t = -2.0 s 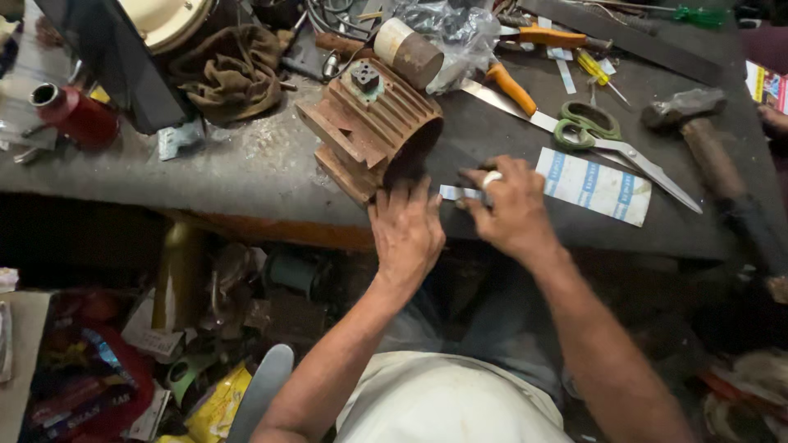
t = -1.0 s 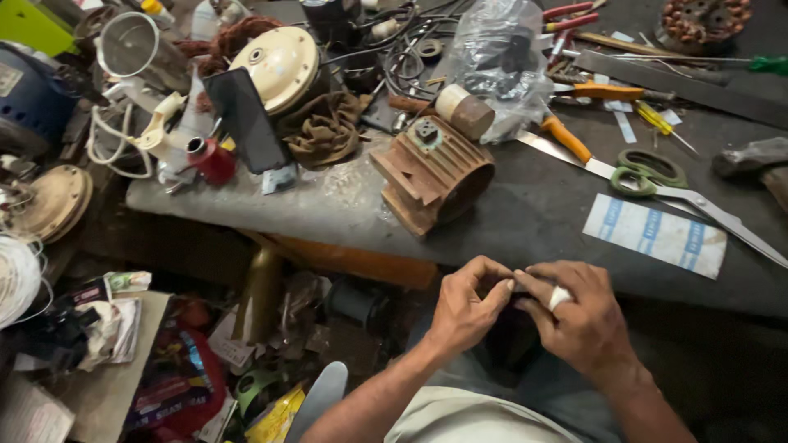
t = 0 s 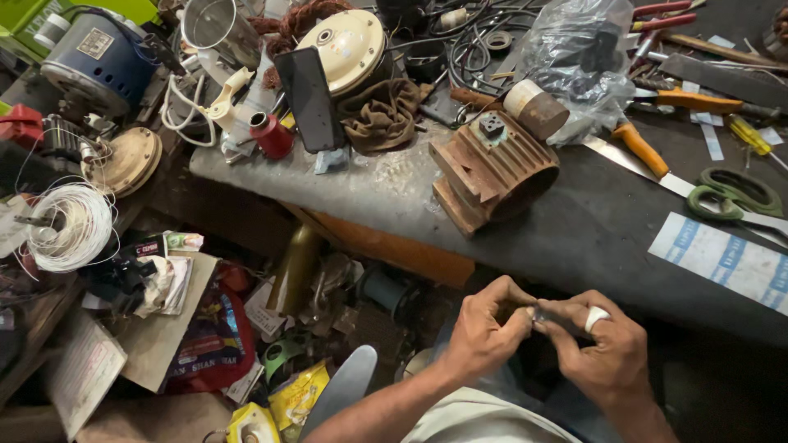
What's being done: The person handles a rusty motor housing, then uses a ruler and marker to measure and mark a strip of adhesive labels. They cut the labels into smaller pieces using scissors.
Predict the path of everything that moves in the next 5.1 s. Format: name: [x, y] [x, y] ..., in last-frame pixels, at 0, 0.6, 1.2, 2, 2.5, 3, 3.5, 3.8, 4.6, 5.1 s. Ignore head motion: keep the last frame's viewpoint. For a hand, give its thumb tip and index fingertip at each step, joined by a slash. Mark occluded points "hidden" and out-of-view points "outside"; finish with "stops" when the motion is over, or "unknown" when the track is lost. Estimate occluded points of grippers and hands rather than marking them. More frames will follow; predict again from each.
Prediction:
small blue and white paper strip: [537, 315] [546, 261] hidden hidden hidden hidden [530, 200] [528, 198] hidden hidden
left hand: [525, 311]/[526, 309] [470, 229]/[455, 219] [476, 209]/[440, 162] [475, 203]/[440, 155] [474, 202]/[440, 155] [476, 203]/[440, 157] [474, 204]/[439, 155] [474, 201]/[439, 156] [471, 206]/[437, 157] [466, 202]/[433, 156]
right hand: [540, 321]/[543, 299] [552, 270]/[561, 255] [531, 187]/[546, 196] [529, 189]/[547, 193] [526, 206]/[548, 193] [526, 208]/[539, 200] [530, 218]/[546, 209] [529, 214]/[537, 212] [525, 207]/[530, 206] [529, 200]/[540, 197]

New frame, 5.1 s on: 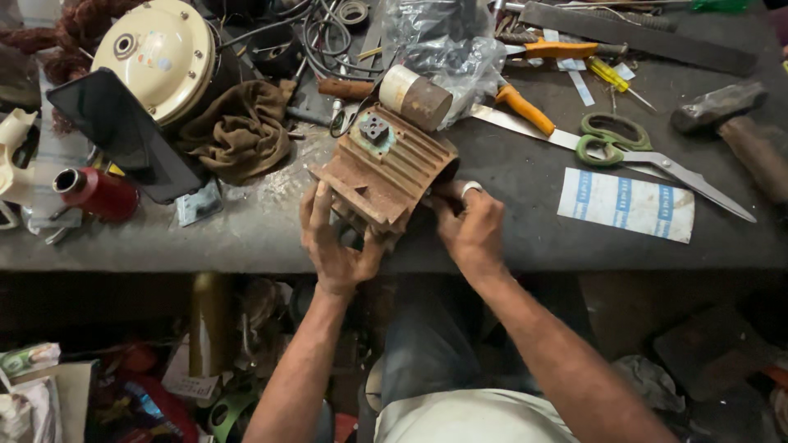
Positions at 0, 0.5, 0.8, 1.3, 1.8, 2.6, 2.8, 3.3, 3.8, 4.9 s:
rusty finned motor housing: [387, 167] [387, 165] [390, 167] [385, 167] [399, 180] [413, 166] [413, 165] [414, 166] [424, 167] [390, 177]
left hand: [375, 220]/[321, 183] [370, 222]/[321, 183] [367, 223]/[322, 184] [357, 213]/[294, 178] [400, 232]/[343, 212] [408, 218]/[345, 182] [408, 215]/[350, 181] [405, 216]/[345, 181] [409, 223]/[349, 184] [356, 205]/[359, 170]
right hand: [438, 195]/[447, 190] [440, 198]/[455, 185] [433, 189]/[452, 186] [439, 194]/[444, 170] [466, 168]/[434, 164] [481, 181]/[462, 153] [474, 180]/[475, 147] [490, 177]/[478, 151] [519, 176]/[494, 150] [395, 307]/[426, 238]

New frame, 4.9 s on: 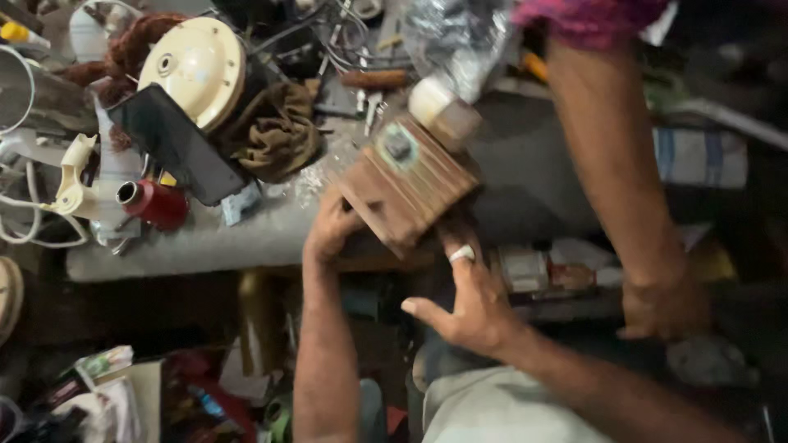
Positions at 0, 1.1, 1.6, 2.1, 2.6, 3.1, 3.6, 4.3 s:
rusty finned motor housing: [409, 180] [393, 169] [390, 168] [386, 163] [400, 157] [382, 187] [383, 188] [393, 182]
wooden drawer: [603, 283] [603, 283] [603, 283] [603, 283] [603, 283] [603, 283] [603, 283] [571, 314]
left hand: [375, 207]/[377, 174] [362, 207]/[359, 157] [363, 204]/[365, 167] [343, 182]/[349, 165] [348, 180]/[352, 159] [341, 202]/[345, 184] [333, 215]/[338, 174] [348, 203]/[353, 179]
right hand: [414, 306]/[444, 239] [421, 294]/[429, 244] [427, 337]/[426, 283] [548, 425]/[550, 379] [563, 399]/[574, 360] [564, 424]/[617, 391] [474, 434]/[471, 396] [491, 366]/[496, 352]

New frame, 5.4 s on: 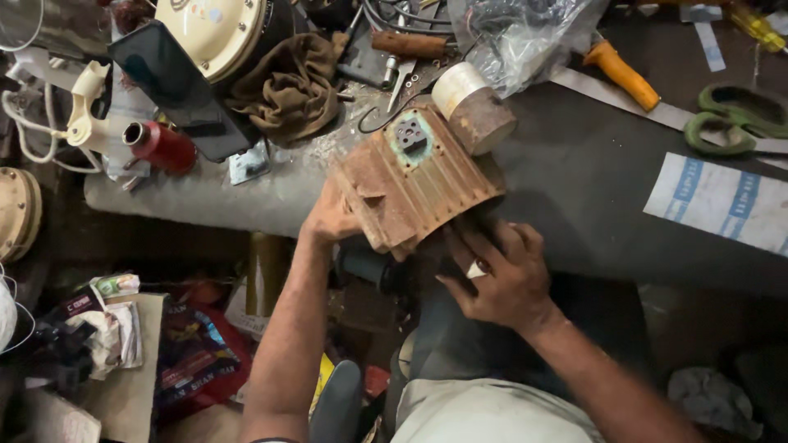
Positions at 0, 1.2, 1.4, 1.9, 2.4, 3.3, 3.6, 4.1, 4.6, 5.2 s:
rusty finned motor housing: [416, 178] [422, 164] [425, 165] [424, 163] [423, 164] [418, 163] [426, 161] [440, 162] [438, 150] [394, 145]
left hand: [385, 220]/[378, 150] [384, 206]/[383, 141] [388, 207]/[392, 145] [388, 202]/[385, 140] [388, 196]/[376, 141] [378, 181]/[374, 142] [383, 180]/[370, 139] [409, 205]/[391, 138] [414, 159]/[390, 96] [383, 182]/[344, 159]
right hand: [445, 275]/[448, 232] [447, 278]/[450, 233] [446, 279]/[451, 235] [446, 293]/[444, 238] [450, 293]/[448, 239] [458, 303]/[450, 239] [454, 305]/[448, 242] [500, 299]/[507, 254] [702, 242]/[728, 230] [642, 285]/[654, 275]

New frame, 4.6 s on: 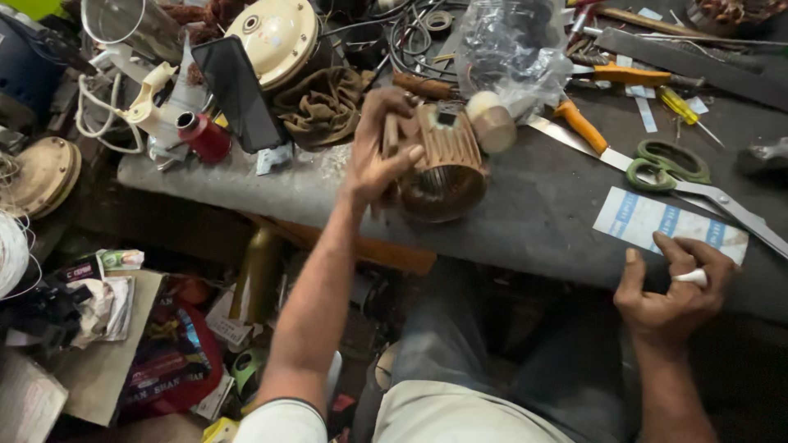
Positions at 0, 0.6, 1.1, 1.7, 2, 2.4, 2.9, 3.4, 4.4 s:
rusty finned motor housing: [436, 158] [402, 154] [386, 146] [392, 151] stops
green-handled scissors: [702, 191] [702, 191] [702, 191] [702, 191] [731, 173] [768, 120] [751, 119] stops
steel ruler: [617, 160] [617, 160] [617, 160] [617, 160] [617, 160] [617, 160] [617, 160] [653, 162] [590, 211]
white label sheet with blue stripes: [670, 229] [670, 229] [670, 229] [670, 229] [670, 229] [670, 229] [670, 229] [670, 229] [562, 210]
left hand: [418, 154]/[406, 110] [390, 179]/[363, 156] [356, 149]/[339, 124] [367, 174]/[328, 166] [534, 237]/[526, 213] [595, 228]/[594, 204] [644, 230]/[625, 166] [573, 211]/[553, 189] [525, 221]/[537, 201]
right hand: [638, 264]/[656, 253] [583, 274]/[590, 260] [560, 307]/[565, 297] [718, 215]/[732, 179] [751, 203]/[758, 178] [787, 155]/outside [641, 167]/[631, 140] [710, 210]/[719, 175] [639, 229]/[637, 196]

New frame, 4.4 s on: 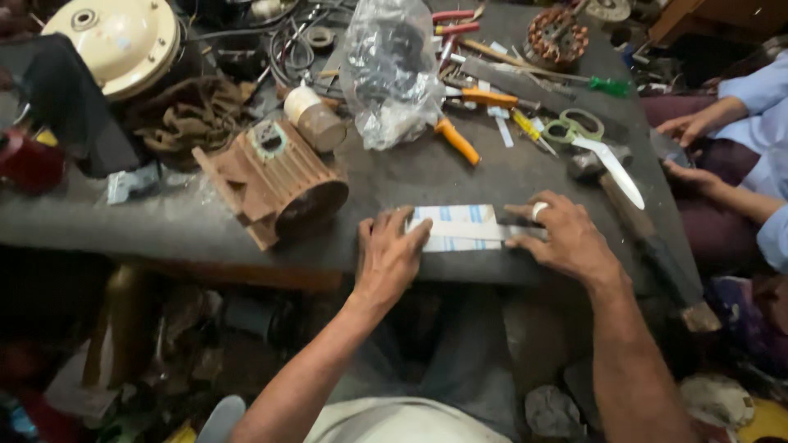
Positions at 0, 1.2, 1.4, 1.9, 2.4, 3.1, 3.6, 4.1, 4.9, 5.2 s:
steel ruler: [480, 230] [499, 219] [498, 222] [513, 226] [505, 230] [501, 220] [481, 219] [489, 223] [500, 226] [503, 227]
white label sheet with blue stripes: [454, 228] [460, 231] [456, 236] [463, 246] [457, 247] stops
left hand: [423, 240]/[432, 221] [439, 291]/[425, 257] [442, 293]/[422, 254] [448, 273]/[423, 229] [448, 299]/[433, 262] [445, 300]/[430, 268] [439, 288]/[430, 262] [447, 294]/[430, 264] [443, 302]/[428, 270] [447, 304]/[428, 269]
right hand: [515, 236]/[510, 207] [502, 260]/[490, 250] [507, 252]/[502, 245] [510, 270]/[505, 259] [511, 272]/[501, 267] [507, 266]/[502, 258] [518, 285]/[507, 274] [526, 293]/[512, 281] [512, 267]/[501, 263] [513, 268]/[501, 258]

